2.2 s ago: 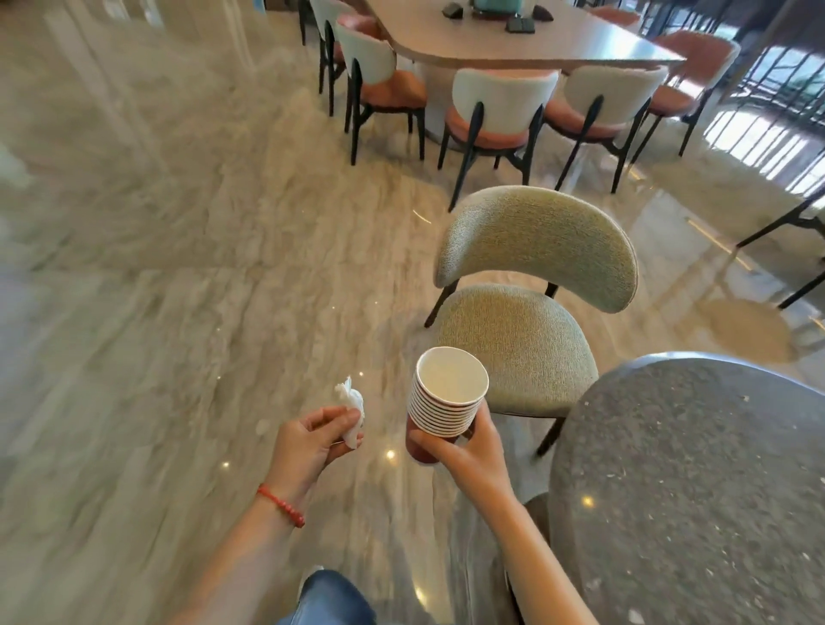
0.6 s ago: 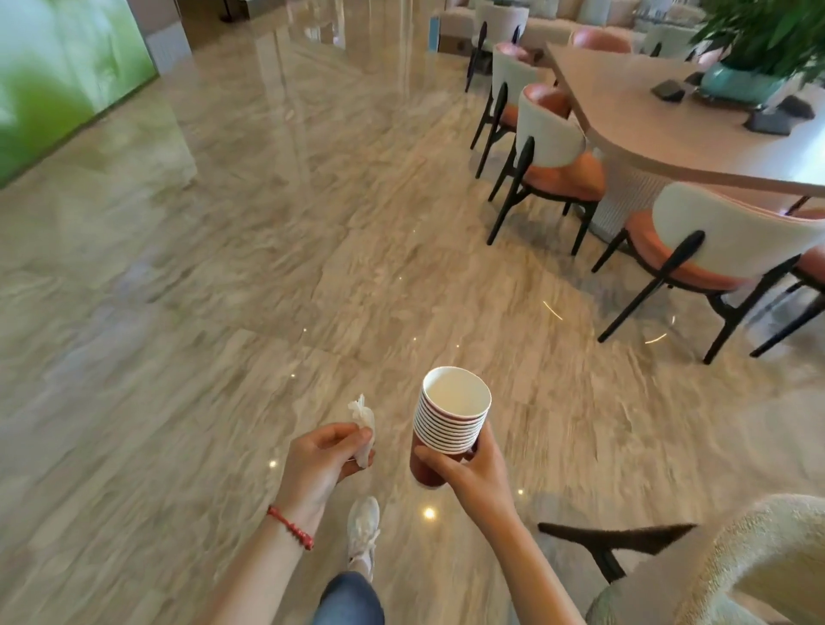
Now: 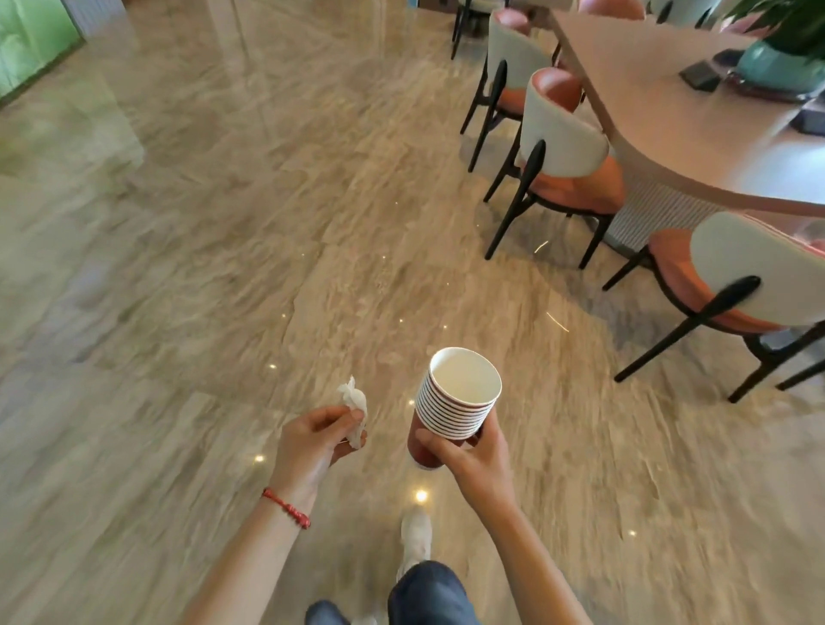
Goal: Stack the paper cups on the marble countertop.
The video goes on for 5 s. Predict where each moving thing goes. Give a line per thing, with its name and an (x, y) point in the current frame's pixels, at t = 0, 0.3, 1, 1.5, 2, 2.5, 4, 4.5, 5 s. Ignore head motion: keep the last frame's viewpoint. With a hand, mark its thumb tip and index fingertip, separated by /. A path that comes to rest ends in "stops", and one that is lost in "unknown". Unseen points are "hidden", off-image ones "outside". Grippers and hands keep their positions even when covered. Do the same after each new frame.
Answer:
stack of red paper cups: (454, 403) (466, 285) (426, 120) (425, 64) (419, 19) outside outside outside outside
crumpled white tissue: (355, 408) (390, 286) (376, 126) (385, 72) (385, 26) outside outside outside outside
left hand: (361, 415)/(364, 417) (393, 289)/(397, 292) (379, 132)/(383, 127) (387, 78)/(390, 73) (388, 28)/(389, 28) outside outside outside outside
right hand: (419, 442)/(450, 401) (441, 309)/(463, 285) (409, 130)/(424, 121) (410, 74)/(424, 63) (408, 28)/(419, 17) outside outside outside outside

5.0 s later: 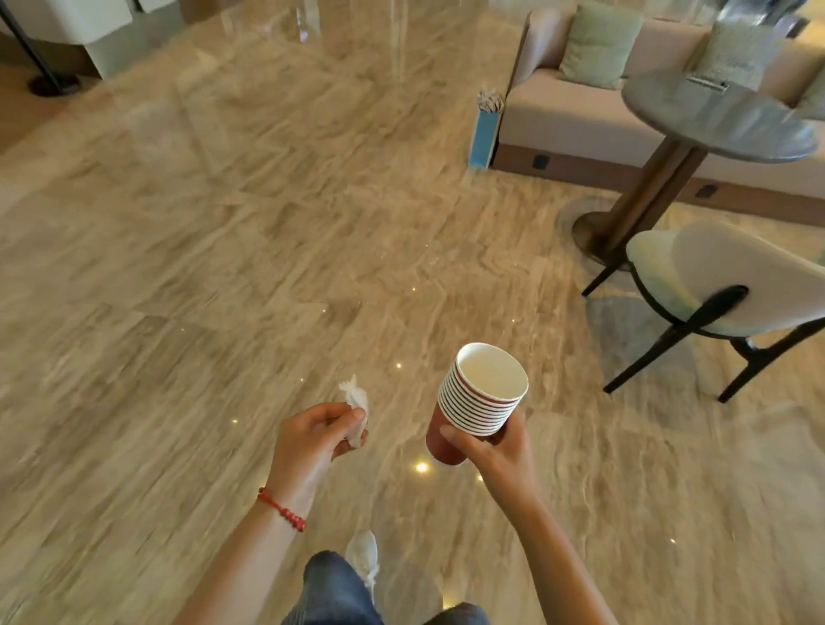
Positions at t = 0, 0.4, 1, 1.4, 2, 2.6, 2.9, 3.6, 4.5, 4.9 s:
stack of red paper cups: (478, 399) (435, 250) (429, 110) (429, 51) (455, 17) outside outside outside outside outside
crumpled white tissue: (357, 407) (353, 255) (369, 103) (378, 47) (415, 15) outside outside outside outside outside
left hand: (362, 413)/(363, 420) (357, 258)/(358, 261) (372, 107)/(373, 106) (380, 52)/(382, 47) (416, 17)/(417, 16) outside outside outside outside outside
right hand: (441, 432)/(467, 395) (409, 268)/(431, 252) (411, 122)/(425, 113) (413, 58)/(425, 55) (442, 21)/(452, 19) outside outside outside outside outside

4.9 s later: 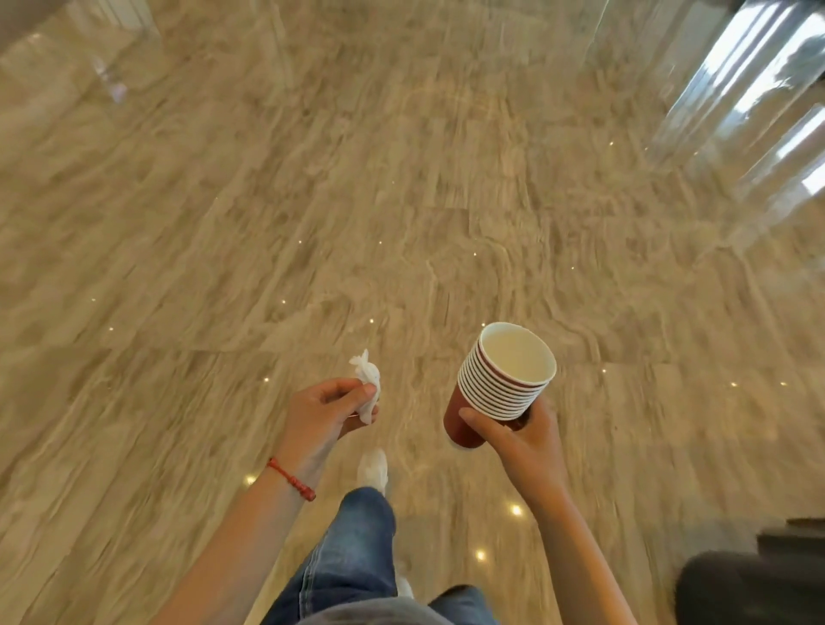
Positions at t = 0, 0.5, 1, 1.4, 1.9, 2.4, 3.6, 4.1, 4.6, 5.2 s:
stack of red paper cups: (500, 381) (484, 148) (513, 59) (510, 20) outside outside outside outside outside outside
crumpled white tissue: (369, 383) (399, 146) (452, 62) (467, 22) outside outside outside outside outside outside
left hand: (373, 387)/(375, 391) (402, 148)/(403, 153) (454, 63)/(454, 67) (469, 25)/(470, 23) outside outside outside outside outside outside
right hand: (461, 416)/(487, 376) (455, 162)/(478, 154) (493, 70)/(508, 61) (495, 31)/(508, 20) outside outside outside outside outside outside

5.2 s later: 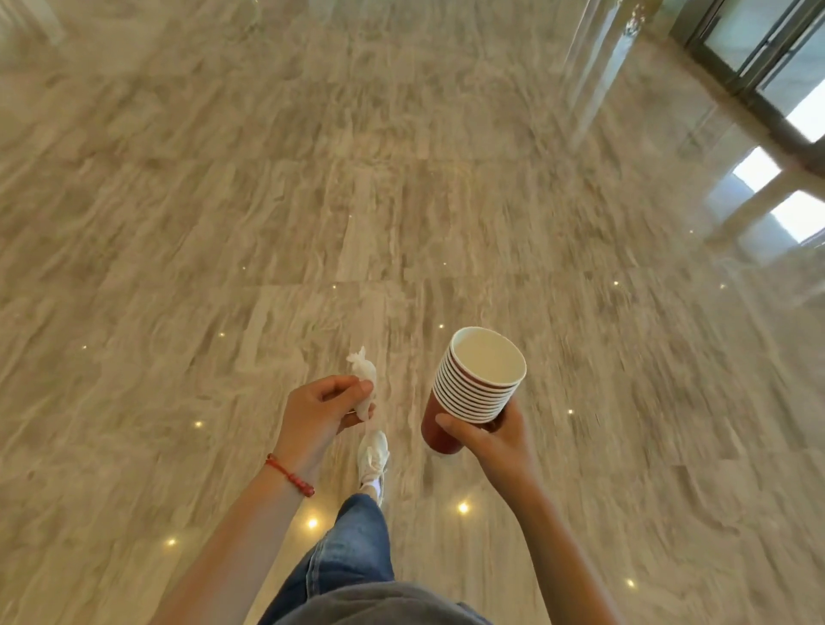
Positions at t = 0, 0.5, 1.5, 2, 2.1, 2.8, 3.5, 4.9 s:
stack of red paper cups: (474, 387) (461, 159) outside outside outside outside outside outside
crumpled white tissue: (365, 379) (380, 155) outside outside outside outside outside outside
left hand: (369, 385)/(370, 390) (383, 158)/(385, 161) outside outside outside outside outside outside
right hand: (438, 422)/(463, 382) (434, 172)/(454, 164) outside outside outside outside outside outside

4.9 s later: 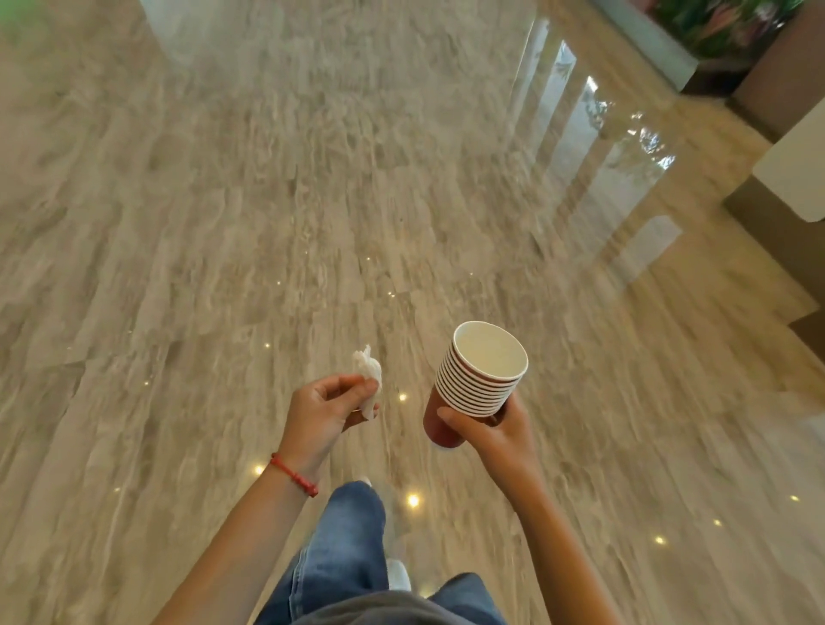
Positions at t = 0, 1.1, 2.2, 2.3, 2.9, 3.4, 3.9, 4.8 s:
stack of red paper cups: (476, 380) (485, 68) outside outside outside outside outside outside
crumpled white tissue: (370, 378) (426, 68) outside outside outside outside outside outside
left hand: (375, 383)/(377, 383) (428, 71)/(428, 71) outside outside outside outside outside outside
right hand: (440, 415)/(463, 380) (467, 81)/(482, 68) (509, 3)/outside (516, 1)/outside outside outside outside outside

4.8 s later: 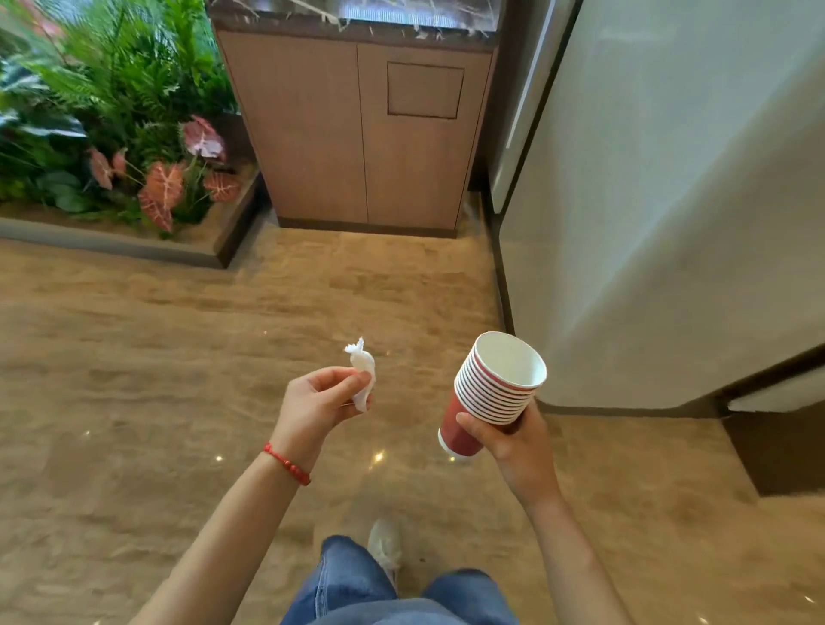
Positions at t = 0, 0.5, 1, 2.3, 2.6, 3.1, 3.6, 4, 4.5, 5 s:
stack of red paper cups: (491, 390) (492, 198) (485, 86) outside outside outside outside outside stops
crumpled white tissue: (362, 371) (409, 194) (421, 87) outside stops
left hand: (369, 376)/(371, 380) (413, 196)/(414, 199) (424, 88)/(426, 92) outside stops
right hand: (457, 424)/(482, 387) (470, 209)/(485, 203) (464, 93)/(482, 91) outside outside outside outside outside stops

